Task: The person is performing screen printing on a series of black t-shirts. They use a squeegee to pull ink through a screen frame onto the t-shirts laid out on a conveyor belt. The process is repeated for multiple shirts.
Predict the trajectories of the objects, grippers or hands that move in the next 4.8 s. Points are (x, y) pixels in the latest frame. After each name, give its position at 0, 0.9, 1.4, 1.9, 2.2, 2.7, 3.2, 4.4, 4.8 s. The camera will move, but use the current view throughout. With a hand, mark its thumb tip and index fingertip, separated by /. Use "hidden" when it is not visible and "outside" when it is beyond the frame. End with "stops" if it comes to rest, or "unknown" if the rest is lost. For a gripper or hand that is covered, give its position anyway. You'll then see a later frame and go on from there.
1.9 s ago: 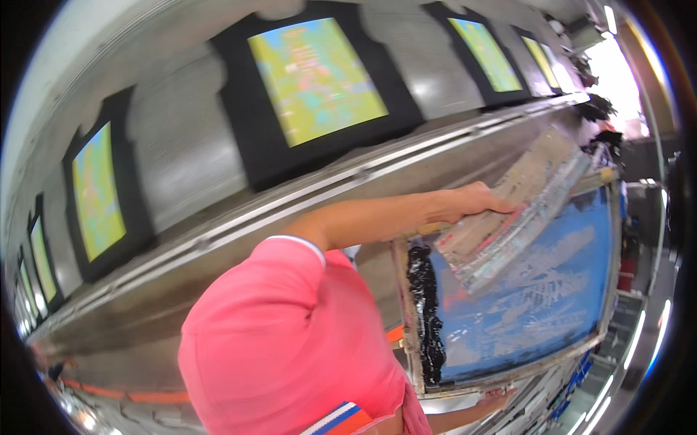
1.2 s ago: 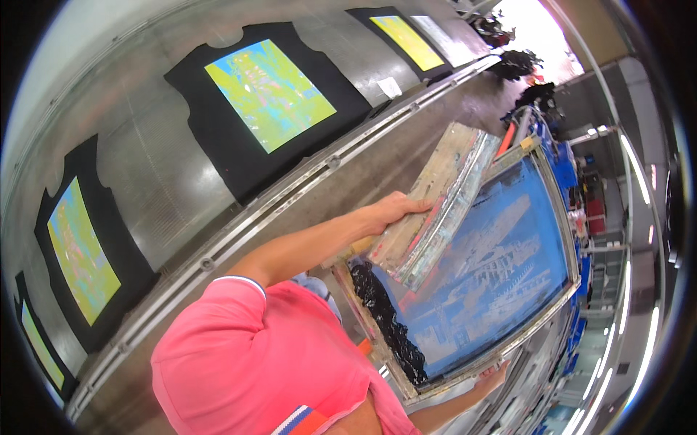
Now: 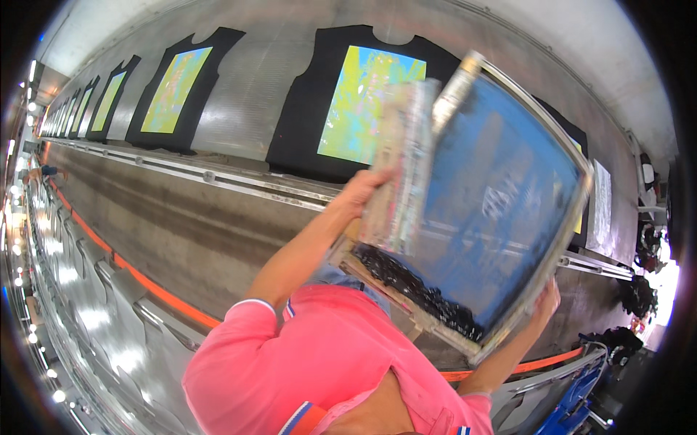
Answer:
screen printing frame with blue mesh: (485, 212) (195, 128) (199, 117) (323, 112) (426, 129) (328, 118) (325, 105) (337, 115) (348, 123)
wooden squeegee: (399, 165) (114, 208) (112, 185) (222, 119) (301, 116) (223, 109) (213, 100) (226, 115) (214, 147)
left hand: (392, 168)/(399, 176) (108, 214)/(118, 197) (115, 194)/(121, 184) (213, 125)/(225, 131) (294, 119)/(308, 124) (215, 113)/(229, 114) (204, 101)/(219, 100) (220, 120)/(237, 118) (207, 150)/(223, 145)
right hand: (552, 278)/(548, 276) (264, 86)/(272, 88) (266, 85)/(275, 89) (416, 121)/(416, 125) (525, 161)/(526, 161) (421, 132)/(421, 136) (413, 132)/(411, 137) (415, 121)/(413, 122) (415, 112)/(411, 112)

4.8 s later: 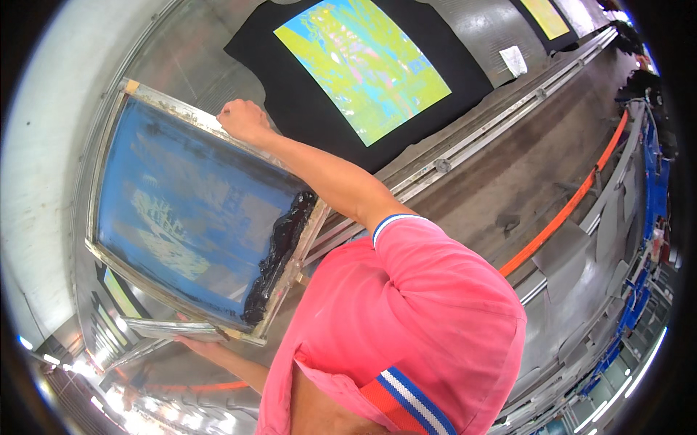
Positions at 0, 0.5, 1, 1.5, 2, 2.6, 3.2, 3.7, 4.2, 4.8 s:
screen printing frame with blue mesh: (196, 212) (197, 216) (213, 201) (185, 241) (189, 242) (181, 238) (192, 238) (193, 242) (206, 249) (183, 266)
wooden squeegee: (174, 328) (174, 335) (154, 262) (157, 298) (146, 312) (198, 290) (214, 286) (210, 294) (235, 312) (184, 287)
left hand: (174, 340)/(177, 316) (175, 346)/(180, 324) (151, 272)/(158, 258) (156, 308)/(159, 293) (149, 319)/(146, 310) (190, 299)/(192, 289) (204, 295)/(208, 285) (199, 298)/(204, 292) (228, 316)/(228, 308) (178, 296)/(181, 288)
right hand: (224, 118)/(224, 117) (224, 124)/(227, 119) (269, 110)/(275, 102) (204, 181)/(214, 176) (208, 180)/(216, 177) (197, 176)/(207, 166) (211, 176)/(220, 165) (210, 179)/(220, 168) (221, 191)/(229, 180) (184, 211)/(189, 195)

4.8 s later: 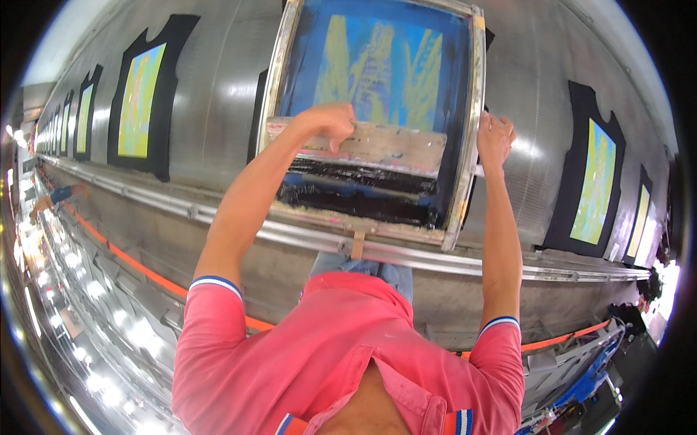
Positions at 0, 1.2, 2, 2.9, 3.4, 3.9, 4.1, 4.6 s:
wooden squeegee: (357, 145) (373, 85) (364, 205) (367, 177) (368, 160) (357, 245) (367, 184) hidden
left hand: (334, 143)/(340, 139) (319, 82)/(330, 71) (308, 197)/(312, 187) (327, 10)/(325, 8) (305, 158)/(318, 148) (302, 243)/(313, 227) (304, 181)/(313, 169) (324, 5)/(323, 4)
right hand: (488, 118)/(497, 115) (446, 93)/(438, 86) (422, 223)/(418, 205) (443, 26)/(445, 21) (435, 168)/(426, 161) (413, 261)/(409, 244) (434, 197)/(429, 184) (439, 29)/(444, 20)

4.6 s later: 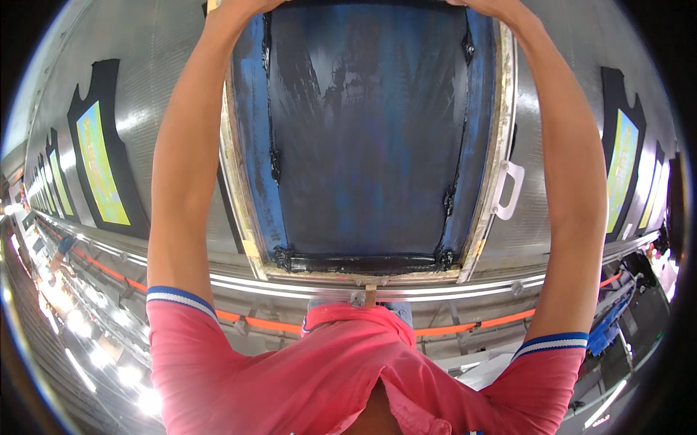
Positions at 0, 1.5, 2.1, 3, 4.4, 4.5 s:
screen printing frame with blue mesh: (368, 125) (368, 125) (368, 125) (362, 87) (380, 88) (384, 93)
wooden squeegee: hidden hidden (367, 196) (353, 191) (363, 233) (363, 238)
left hand: outside outside (295, 199)/(308, 184) (339, 192)/(340, 181) (357, 240)/(364, 225) (359, 248)/(366, 234)
right hand: outside (467, 4)/outside (440, 204)/(428, 193) (493, 118)/(510, 107) (528, 103)/(529, 105) (533, 100)/(535, 101)

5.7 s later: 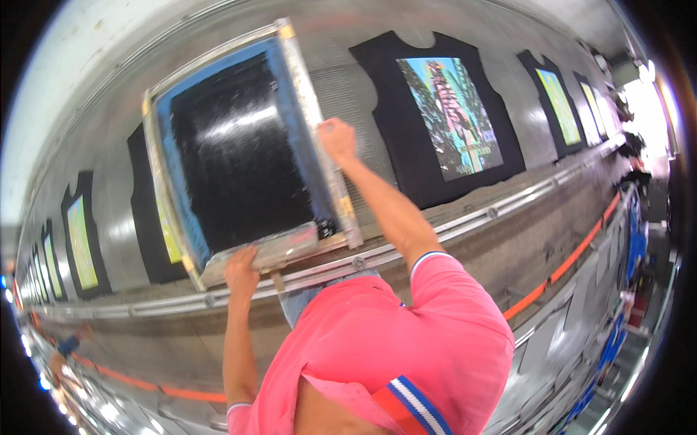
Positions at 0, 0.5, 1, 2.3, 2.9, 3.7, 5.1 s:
screen printing frame with blue mesh: (242, 152) (226, 151) (226, 153) (229, 173) (215, 174) (207, 164) (215, 169)
wooden squeegee: (261, 253) (245, 250) (240, 248) (231, 253) (211, 272) (196, 295) (194, 283)
left hand: (249, 267)/(254, 250) (228, 261)/(232, 248) (222, 257)/(228, 245) (220, 259)/(223, 250) (195, 284)/(200, 270) (184, 305)/(182, 291) (175, 290)/(178, 277)
right hand: (320, 124)/(325, 125) (309, 130)/(311, 130) (308, 131)/(306, 130) (294, 145)/(296, 149) (263, 166)/(264, 167) (247, 184)/(249, 181) (248, 169)/(251, 170)

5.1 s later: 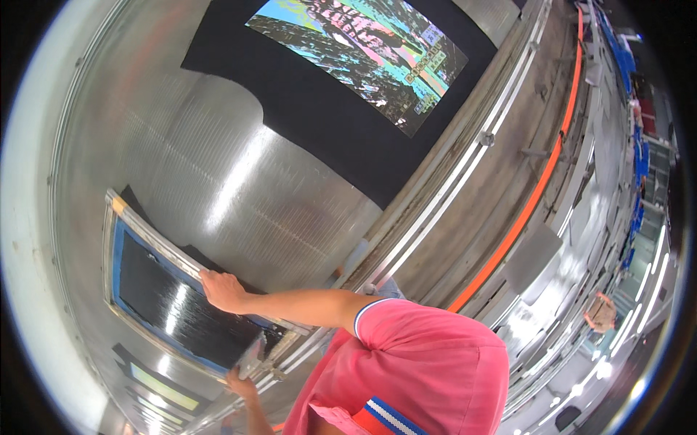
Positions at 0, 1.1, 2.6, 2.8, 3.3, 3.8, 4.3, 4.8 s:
screen printing frame with blue mesh: (185, 304) (215, 279) stops
wooden squeegee: (248, 359) (247, 330) (290, 322) (261, 313) (137, 227) (218, 288) (303, 335) (145, 224)
left hand: (243, 375)/(236, 366) (242, 351)/(237, 337) (267, 341)/(264, 331) (241, 336)/(239, 324) (125, 262)/(124, 256) (206, 315)/(203, 302) (282, 353)/(277, 344) (132, 269)/(129, 261)
right hand: (204, 280)/(207, 277) (243, 217)/(247, 204) (314, 294)/(308, 295) (288, 284)/(281, 282) (145, 177)/(140, 169) (239, 249)/(230, 250) (337, 313)/(320, 310) (155, 182)/(149, 174)

